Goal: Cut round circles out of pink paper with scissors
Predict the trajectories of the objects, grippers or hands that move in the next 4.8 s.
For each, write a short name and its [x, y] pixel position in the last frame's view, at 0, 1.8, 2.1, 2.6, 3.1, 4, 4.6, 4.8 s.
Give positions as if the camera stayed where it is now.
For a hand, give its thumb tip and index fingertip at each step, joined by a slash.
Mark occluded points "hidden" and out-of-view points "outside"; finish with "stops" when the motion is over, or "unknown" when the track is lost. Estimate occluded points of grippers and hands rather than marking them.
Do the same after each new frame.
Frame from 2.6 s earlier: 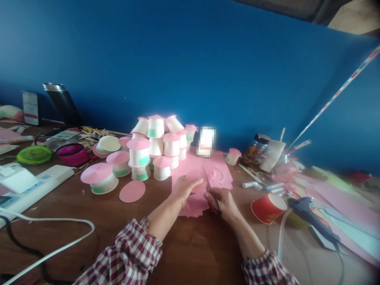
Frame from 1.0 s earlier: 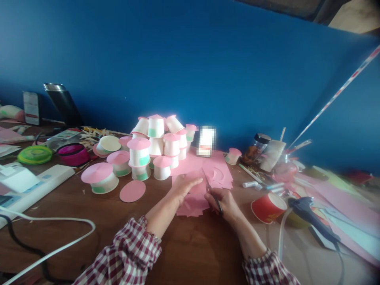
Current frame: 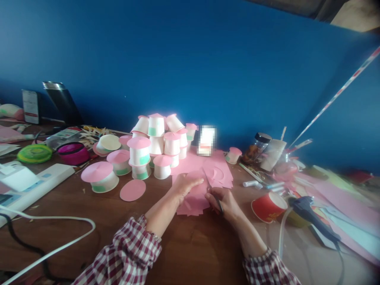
pink paper circle: [197, 184] [195, 187] [196, 188] [195, 189] [195, 190] [194, 192] stops
left hand: [203, 178]/[193, 175] [203, 180]/[200, 180] [204, 181]/[201, 181] [203, 182]/[201, 183] unknown

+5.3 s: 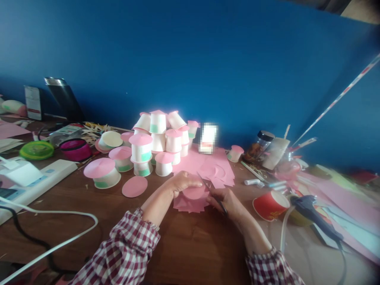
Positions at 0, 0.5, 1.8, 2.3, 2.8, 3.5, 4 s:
black-handled scissors: [212, 192] [218, 184] [217, 183] [216, 183] [215, 183] [214, 184] [223, 181]
pink paper circle: [194, 190] [192, 182] [145, 190] stops
pink paper sheet: hidden hidden [192, 197] [190, 194] [193, 194] [194, 200] [199, 177]
left hand: [204, 184]/[201, 183] [199, 175]/[200, 175] [170, 198]/[172, 192] [177, 189]/[174, 187] [180, 190]/[183, 184] [186, 189]/[187, 184] [187, 171]/[182, 172]
right hand: [206, 199]/[215, 206] [210, 185]/[209, 187] [209, 185]/[210, 186] unknown

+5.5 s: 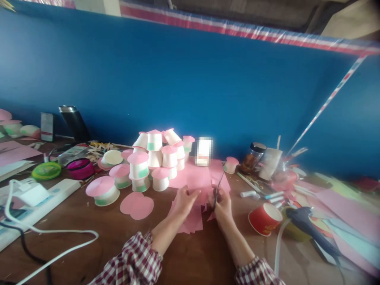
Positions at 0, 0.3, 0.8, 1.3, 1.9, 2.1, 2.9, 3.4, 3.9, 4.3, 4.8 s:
black-handled scissors: [216, 193] [215, 192] [210, 198] [204, 200] stops
pink paper sheet: [198, 185] [197, 185] [187, 178] stops
right hand: [208, 193]/[211, 186] [206, 194]/[210, 189] [203, 196]/[202, 192] [196, 201]/[195, 199] [195, 200]/[194, 201] [193, 202]/[194, 203] [194, 202]/[195, 205] [194, 202]/[199, 210] stops

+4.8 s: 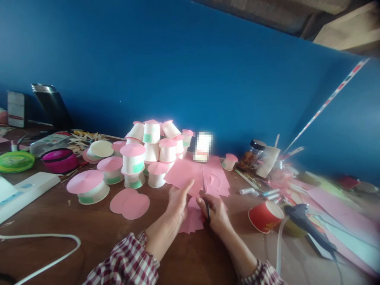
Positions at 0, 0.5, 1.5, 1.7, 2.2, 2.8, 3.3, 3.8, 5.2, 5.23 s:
left hand: [195, 179]/[190, 179] [196, 181]/[192, 181] [197, 182]/[194, 182] [198, 182]/[194, 182] [197, 182]/[193, 182] [197, 181]/[193, 180] [198, 182]/[196, 184] stops

